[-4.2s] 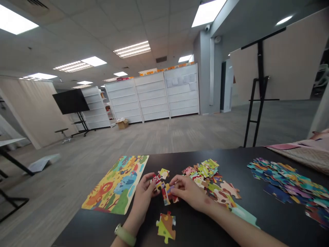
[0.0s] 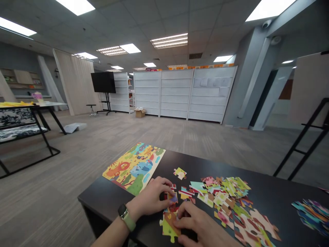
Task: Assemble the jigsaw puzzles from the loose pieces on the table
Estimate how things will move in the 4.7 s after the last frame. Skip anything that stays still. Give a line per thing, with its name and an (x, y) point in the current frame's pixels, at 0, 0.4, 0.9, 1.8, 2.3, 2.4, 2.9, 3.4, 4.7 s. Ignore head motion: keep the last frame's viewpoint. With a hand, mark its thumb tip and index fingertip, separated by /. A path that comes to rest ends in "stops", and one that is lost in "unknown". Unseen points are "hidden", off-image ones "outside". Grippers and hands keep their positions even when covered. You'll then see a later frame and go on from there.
green and brown puzzle piece: (170, 225) (170, 224) (176, 227) (179, 227) (177, 226) (177, 227) (179, 226) (185, 229) (185, 229)
left hand: (173, 204)/(177, 199) (175, 208)/(176, 201) (171, 207)/(173, 200) (167, 208)/(169, 201) (166, 207)/(170, 200) (167, 207)/(171, 200) (168, 207)/(171, 200) (168, 203)/(171, 198) (172, 207)/(181, 198)
right hand: (183, 241)/(174, 236) (184, 241)/(178, 224) (188, 233)/(186, 240) (190, 242)/(186, 231) (188, 240)/(185, 229) (188, 241)/(185, 229) (192, 240)/(189, 231) (194, 206)/(190, 195) (188, 201)/(180, 200)

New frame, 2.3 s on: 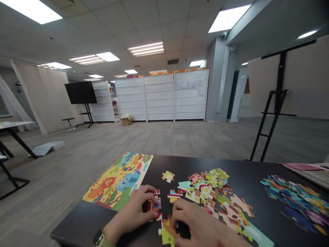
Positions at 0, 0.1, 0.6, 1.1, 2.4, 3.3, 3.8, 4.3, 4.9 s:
purple, yellow and red edge puzzle piece: (156, 206) (157, 206) (157, 206) (157, 205) (163, 207) stops
green and brown puzzle piece: (168, 232) (168, 233) (170, 232) (177, 234) stops
left hand: (156, 216)/(159, 207) (156, 215)/(159, 207) (157, 215)/(159, 207) (157, 211)/(160, 204) (162, 213)/(170, 201) (160, 226)/(160, 211) (162, 231)/(158, 215) unknown
right hand: (178, 243)/(174, 233) (178, 244)/(174, 233) (181, 242)/(178, 234) (182, 206)/(178, 196) (176, 203)/(169, 204) outside/(261, 238) outside (261, 245)/(263, 234) outside/(267, 243)

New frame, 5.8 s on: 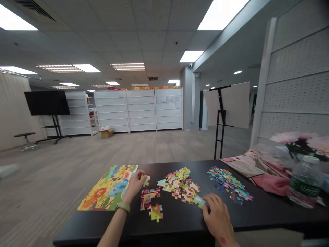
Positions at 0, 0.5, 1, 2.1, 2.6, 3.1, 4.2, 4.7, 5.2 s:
lime green and cream puzzle piece: (146, 180) (146, 213) (146, 211) (148, 212) (149, 212) (149, 213) (149, 213) (149, 217) (146, 217)
left hand: (149, 178)/(148, 174) (145, 208)/(143, 206) (145, 213)/(148, 214) (142, 208)/(146, 206) unknown

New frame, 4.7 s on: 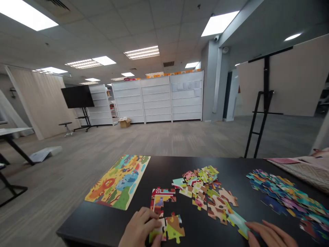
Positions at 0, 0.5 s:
left hand: (156, 232)/(161, 229) (154, 226)/(160, 226)

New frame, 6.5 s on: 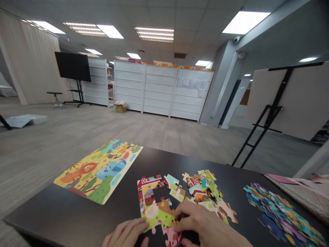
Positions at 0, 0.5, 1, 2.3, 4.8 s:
right hand: (187, 244)/(173, 242) (231, 179)/(220, 179) (244, 234)/(231, 225) outside/(228, 230) unknown

